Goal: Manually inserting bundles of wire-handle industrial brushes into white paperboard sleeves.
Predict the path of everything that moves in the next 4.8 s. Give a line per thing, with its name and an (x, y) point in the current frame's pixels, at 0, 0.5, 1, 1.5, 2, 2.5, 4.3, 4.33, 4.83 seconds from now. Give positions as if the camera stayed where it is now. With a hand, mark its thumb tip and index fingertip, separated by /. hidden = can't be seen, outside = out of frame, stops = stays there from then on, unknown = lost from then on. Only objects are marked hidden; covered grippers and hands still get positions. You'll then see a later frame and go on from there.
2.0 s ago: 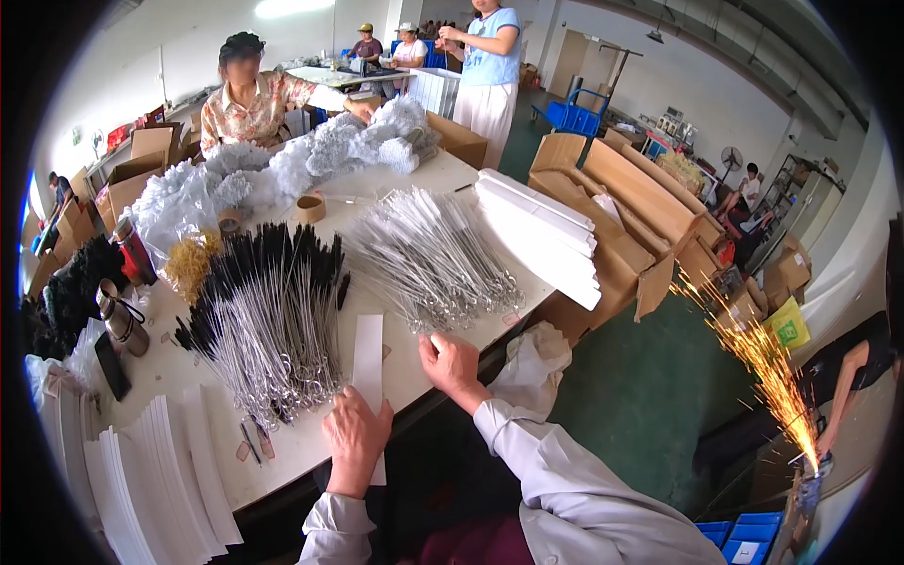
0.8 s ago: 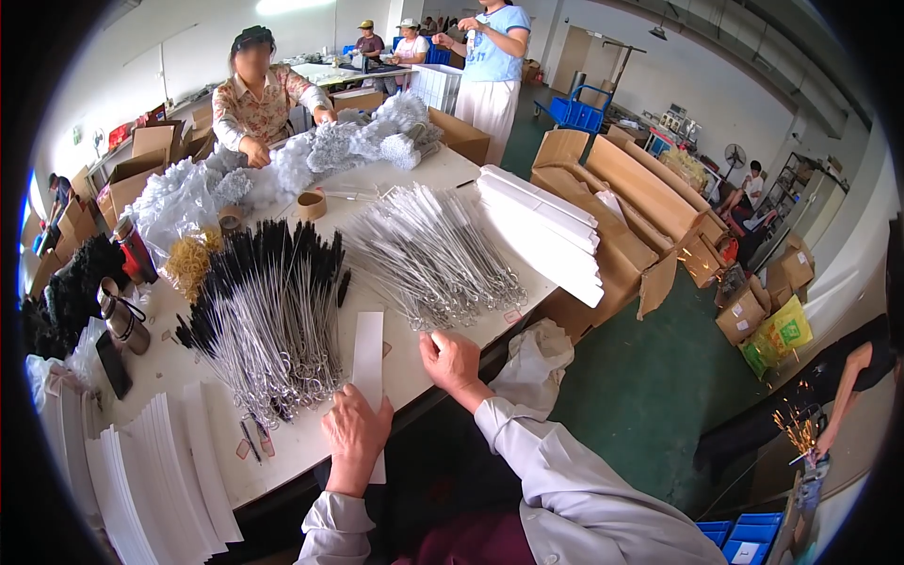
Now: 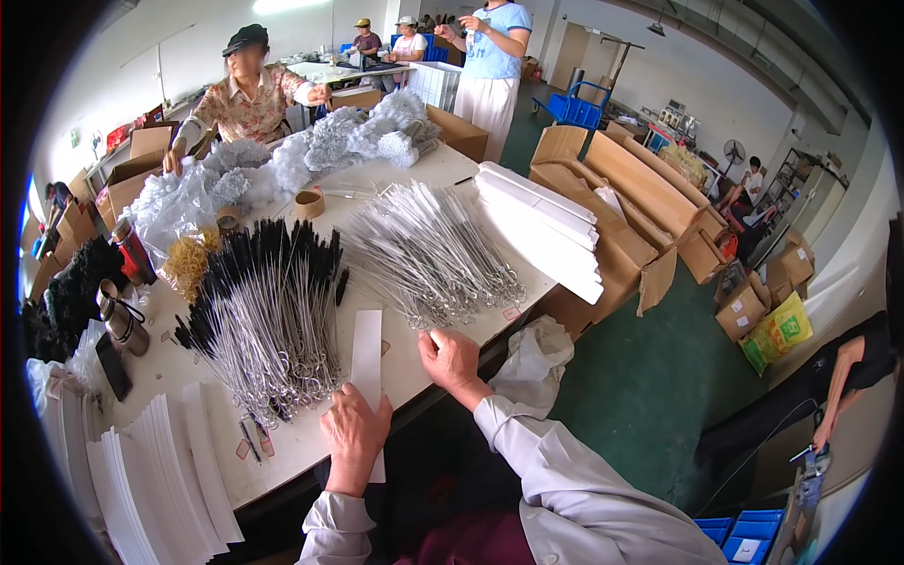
white paperboard sleeve: (367, 387) (367, 387) (368, 387) (367, 387) (371, 398) (359, 401) (376, 463) (376, 463) (382, 467)
left hand: (384, 397)/(352, 398) (384, 398)/(352, 397) (385, 396)/(351, 396) (385, 398)/(353, 398) (386, 413)/(353, 410) (372, 447)/(336, 435) (397, 471)/(360, 436) (396, 472)/(361, 437) (401, 470)/(377, 453)
right hand: (421, 333)/(434, 346) (421, 333)/(434, 347) (420, 333)/(434, 346) (421, 333)/(433, 346) (425, 329)/(440, 345) (431, 324)/(447, 339) (389, 459)/(392, 456) (389, 460)/(392, 457) (392, 461)/(390, 436)

